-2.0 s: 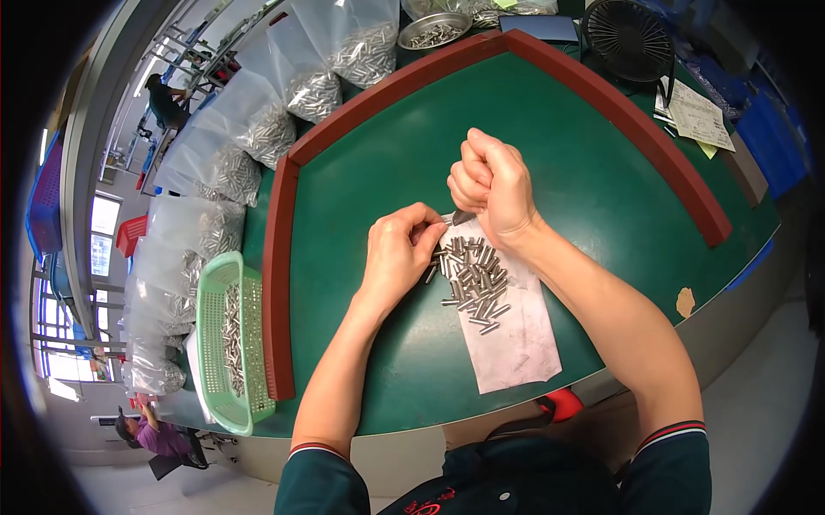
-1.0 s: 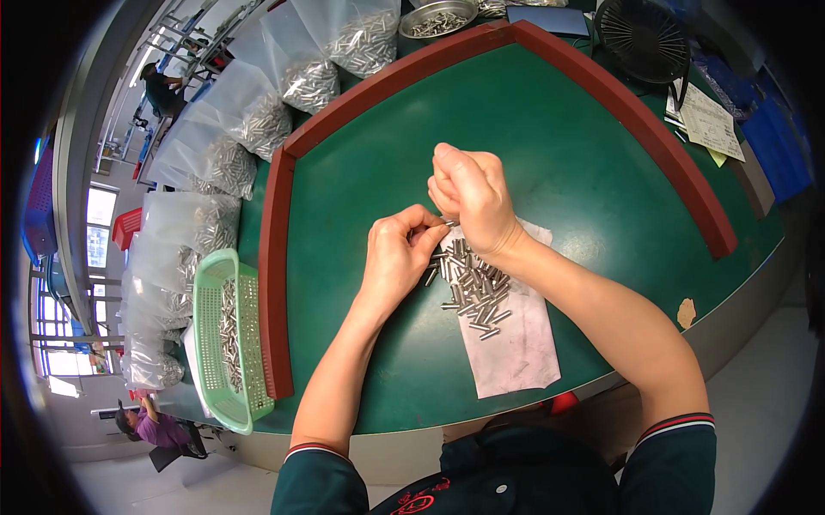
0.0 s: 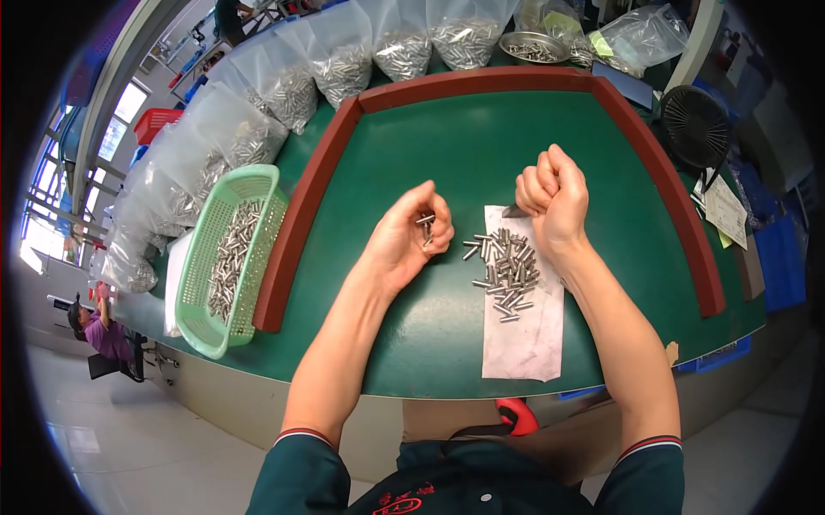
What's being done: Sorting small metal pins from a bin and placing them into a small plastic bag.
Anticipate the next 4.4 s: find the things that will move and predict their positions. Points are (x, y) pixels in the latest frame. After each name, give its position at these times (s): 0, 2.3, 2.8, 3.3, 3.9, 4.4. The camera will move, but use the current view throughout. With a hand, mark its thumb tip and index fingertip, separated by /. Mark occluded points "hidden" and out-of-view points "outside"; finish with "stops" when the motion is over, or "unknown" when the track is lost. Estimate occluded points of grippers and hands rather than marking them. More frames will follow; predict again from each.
small metal pin: hidden (473, 245) (476, 241) (461, 215) (439, 206) (429, 200)
left hand: (428, 188)/(439, 215) (438, 199)/(452, 216) (472, 232)/(459, 242) (460, 217)/(458, 224) (428, 187)/(434, 211) (419, 184)/(424, 219)

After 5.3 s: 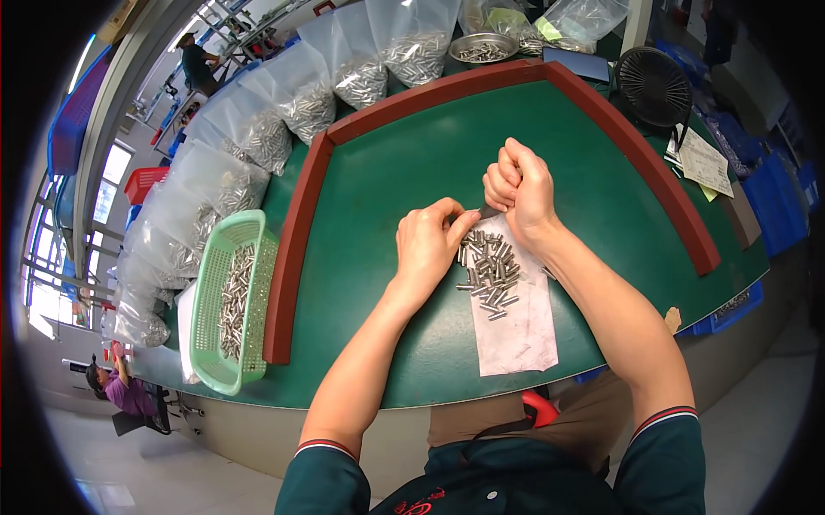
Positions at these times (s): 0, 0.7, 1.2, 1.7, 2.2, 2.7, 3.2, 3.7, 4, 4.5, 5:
small metal pin: (474, 214) (466, 223) (465, 223) (465, 223) (465, 224) (412, 203) hidden hidden hidden hidden hidden
small metal pin: hidden hidden hidden hidden hidden hidden (421, 215) (396, 196) (409, 202) (408, 206) (466, 221)
left hand: (468, 215)/(453, 219) (455, 225)/(450, 223) (455, 226)/(449, 224) (455, 226)/(448, 225) (456, 226)/(449, 224) (402, 196)/(411, 200) (418, 228)/(404, 223) (395, 197)/(401, 205) (397, 202)/(405, 203) (399, 203)/(414, 206) (458, 227)/(455, 220)

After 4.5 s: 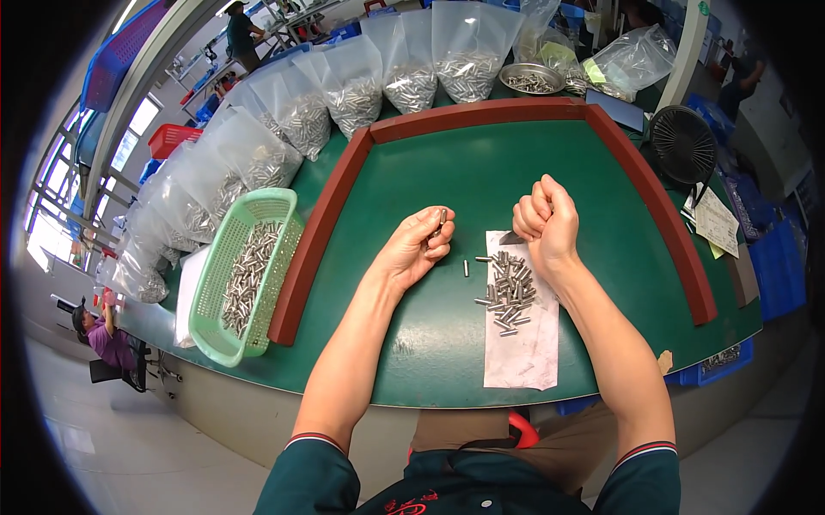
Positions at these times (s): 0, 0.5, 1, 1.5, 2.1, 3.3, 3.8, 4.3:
small metal pin: (442, 216) (492, 241) (493, 245) (492, 245) (492, 246) hidden hidden hidden
small metal pin: hidden hidden hidden hidden hidden (465, 253) (454, 220) (459, 227)
left hand: (435, 212)/(447, 217) (484, 244)/(482, 238) (483, 245)/(478, 242) (485, 245)/(478, 241) (483, 245)/(478, 242) (457, 257)/(450, 256) (442, 220)/(440, 224) (451, 221)/(457, 228)
right hand: (543, 176)/(548, 215) (543, 174)/(547, 214) (551, 172)/(555, 213) (544, 173)/(549, 214) (526, 172)/(530, 214) (549, 175)/(552, 214) (550, 177)/(553, 213) unknown

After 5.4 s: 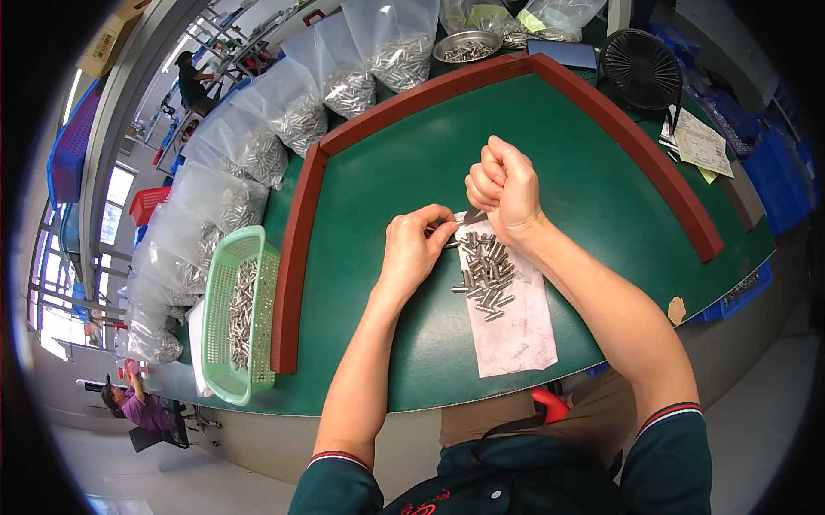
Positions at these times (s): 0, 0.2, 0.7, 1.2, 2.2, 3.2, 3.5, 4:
dark-bladed deburring knife: (474, 216) (473, 217) (469, 218) (472, 217) (472, 216) (476, 214) (490, 200) (510, 190)
small metal pin: (458, 223) (458, 223) (458, 220) (409, 206) hidden hidden hidden hidden
small metal pin: hidden hidden hidden (448, 246) (448, 246) (432, 220) (424, 209) (428, 203)
left hand: (449, 227)/(445, 223) (450, 227)/(446, 223) (450, 223)/(445, 221) (398, 207)/(411, 199) (238, 256)/(223, 247) (431, 220)/(434, 212) (420, 207)/(426, 202) (423, 197)/(438, 199)
right hand: (490, 138)/(504, 180) (488, 140)/(502, 181) (470, 144)/(486, 186) (482, 142)/(499, 182) (485, 143)/(501, 182) (495, 139)/(508, 178) (525, 125)/(534, 160) (538, 118)/(551, 152)

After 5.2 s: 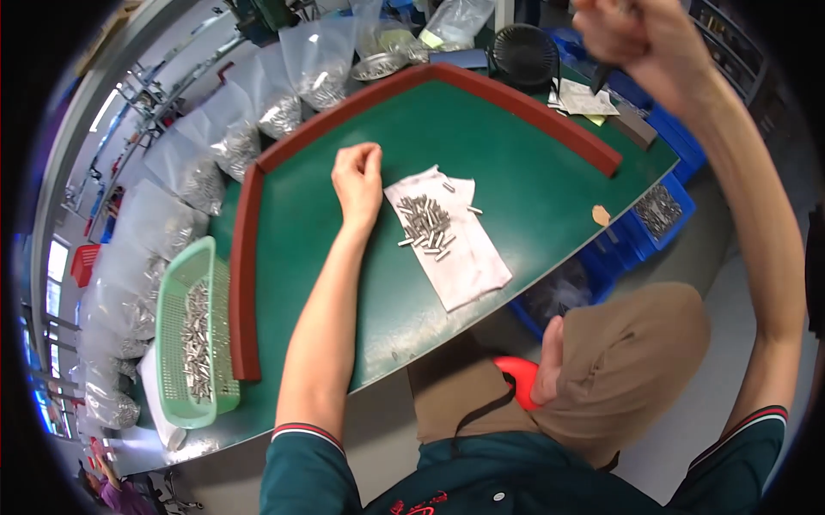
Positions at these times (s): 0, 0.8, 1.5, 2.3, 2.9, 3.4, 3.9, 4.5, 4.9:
dark-bladed deburring knife: (602, 75) (462, 121) (464, 130) (450, 124) (411, 174) stops
small metal pin: hidden (393, 177) (386, 179) (396, 189) (401, 197) (401, 196) (402, 195) (400, 194) (395, 190)
left hand: (385, 148)/(383, 146) (390, 184)/(389, 176) (386, 184)/(382, 179) (393, 195)/(388, 192) (395, 201)/(394, 199) unknown
right hand: outside/(661, 42) (422, 118)/(435, 136) (427, 122)/(439, 142) (434, 96)/(438, 125) (417, 106)/(431, 142) (420, 103)/(433, 138) (420, 110)/(433, 142) (400, 119)/(415, 149) (404, 121)/(420, 152)

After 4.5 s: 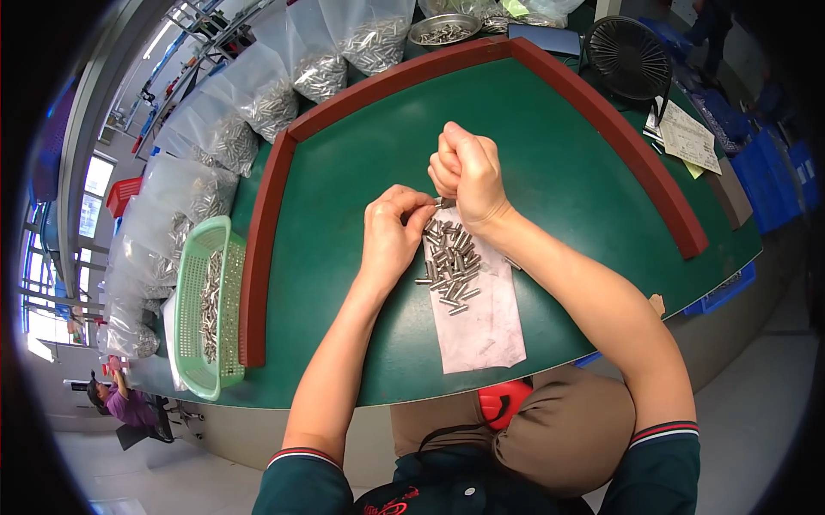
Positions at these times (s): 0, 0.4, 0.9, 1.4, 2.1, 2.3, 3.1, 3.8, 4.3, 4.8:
small metal pin: hidden hidden hidden (427, 218) (397, 193) (394, 197) (437, 211) (437, 210) (438, 211) (384, 187)
left hand: (427, 209)/(426, 204) (420, 202)/(418, 200) (419, 206)/(414, 219) (420, 211)/(418, 208) (387, 194)/(397, 197) (382, 191)/(396, 201) (426, 216)/(421, 212) (426, 213)/(421, 211) (426, 215)/(422, 211) (374, 187)/(383, 186)

